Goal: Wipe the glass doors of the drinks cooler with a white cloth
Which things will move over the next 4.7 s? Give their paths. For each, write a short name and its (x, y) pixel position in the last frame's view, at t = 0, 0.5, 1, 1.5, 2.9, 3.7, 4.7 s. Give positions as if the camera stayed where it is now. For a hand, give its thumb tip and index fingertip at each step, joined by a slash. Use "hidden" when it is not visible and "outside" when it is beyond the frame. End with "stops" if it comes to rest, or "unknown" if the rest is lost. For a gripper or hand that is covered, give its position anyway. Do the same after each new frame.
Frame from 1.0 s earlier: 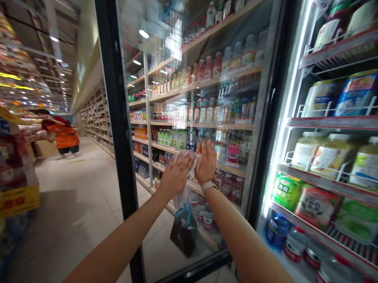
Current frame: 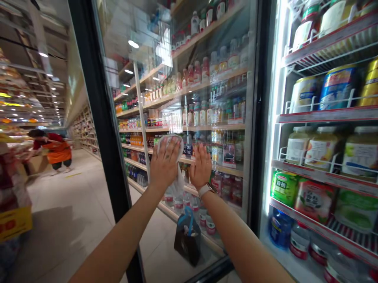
white cloth: (171, 159) (162, 182) (142, 182) (138, 153) (174, 170) (176, 178) (172, 157)
left hand: (176, 158)/(180, 141) (165, 184)/(171, 169) (152, 184)/(147, 168) (149, 153)/(137, 135) (177, 175)/(184, 161) (180, 183)/(189, 171) (178, 159)/(179, 144)

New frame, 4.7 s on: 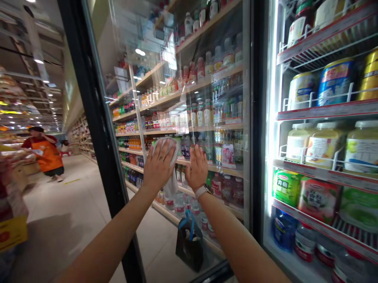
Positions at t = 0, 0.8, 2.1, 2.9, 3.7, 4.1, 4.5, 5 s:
white cloth: (169, 160) (174, 174) (177, 180) (180, 176) (185, 158) (177, 181) (164, 164) (163, 195)
black-framed glass cooler door: (180, 135) (179, 135) (177, 134) (176, 137) (172, 135) (171, 134) (174, 134) (176, 135)
left hand: (175, 162)/(176, 147) (179, 176)/(183, 161) (182, 189)/(186, 174) (185, 183)/(189, 168) (190, 162)/(196, 146) (181, 185)/(188, 170) (169, 163)/(170, 145) (168, 194)/(174, 181)

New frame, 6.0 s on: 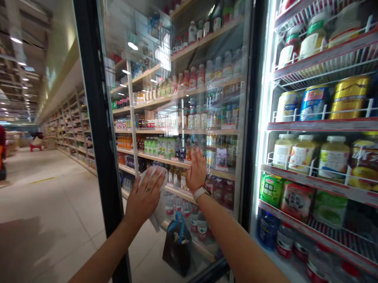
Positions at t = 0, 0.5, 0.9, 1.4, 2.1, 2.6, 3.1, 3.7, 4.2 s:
white cloth: (155, 189) (150, 188) (158, 177) (178, 159) (177, 159) (199, 162) (194, 160) (193, 177) (197, 162)
left hand: (159, 187)/(165, 172) (154, 187)/(155, 172) (164, 178)/(168, 161) (181, 163)/(188, 149) (180, 162)/(188, 148) (202, 166)/(208, 155) (197, 163)/(203, 152) (196, 179)/(203, 169) (200, 160)/(206, 149)
right hand: (190, 168)/(191, 150) (190, 168)/(191, 150) (190, 167)/(190, 150) (190, 168)/(191, 150) (210, 166)/(213, 153) stops

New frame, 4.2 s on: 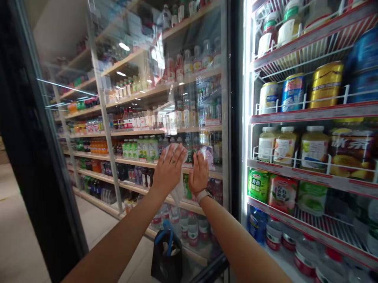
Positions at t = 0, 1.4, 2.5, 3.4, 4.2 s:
white cloth: (175, 167) (176, 188) (186, 173) (192, 175) (194, 198)
black-framed glass cooler door: (145, 135) (147, 134) (143, 130) (129, 132) (132, 134)
left hand: (179, 164)/(186, 151) (179, 193)/(188, 179) (190, 179)/(197, 165) (189, 189)/(200, 170) (189, 186)/(187, 163)
right hand: (192, 170)/(195, 154) (192, 171)/(195, 154) (197, 175)/(195, 158) (181, 188)/(185, 168) (190, 205)/(192, 189)

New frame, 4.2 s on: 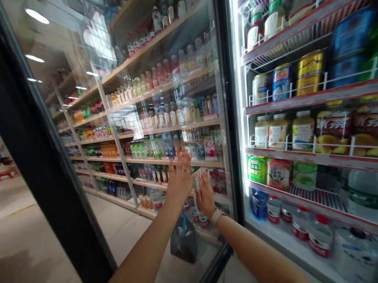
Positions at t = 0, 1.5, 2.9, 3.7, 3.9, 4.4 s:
white cloth: (200, 182) (205, 182) (193, 167) (193, 164) (196, 179) (198, 149)
black-framed glass cooler door: (145, 135) (157, 137) stops
left hand: (195, 172)/(191, 155) (185, 168)/(183, 153) stops
right hand: (197, 188)/(197, 175) (202, 187)/(203, 176) (191, 176)/(186, 166) (192, 174)/(188, 164) (195, 188)/(190, 179) (195, 156)/(192, 144)

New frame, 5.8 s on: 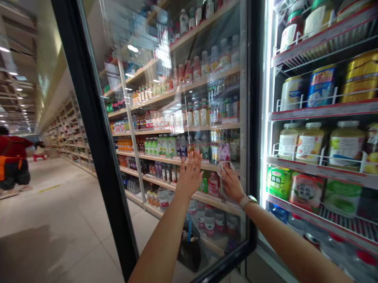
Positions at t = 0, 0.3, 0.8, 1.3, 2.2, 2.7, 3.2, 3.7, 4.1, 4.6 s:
white cloth: (225, 171) (227, 153) (225, 180) (209, 167) (210, 174) (210, 161) (210, 192) (209, 150) (211, 191) (209, 155)
right hand: (224, 179)/(217, 169) (224, 161)/(222, 149) (223, 186)/(220, 175) (206, 178)/(201, 167) (208, 186)/(204, 174) (210, 171)/(202, 158) (209, 202)/(204, 192) (209, 160)/(205, 146) (210, 202)/(205, 190) (207, 163)/(203, 149)

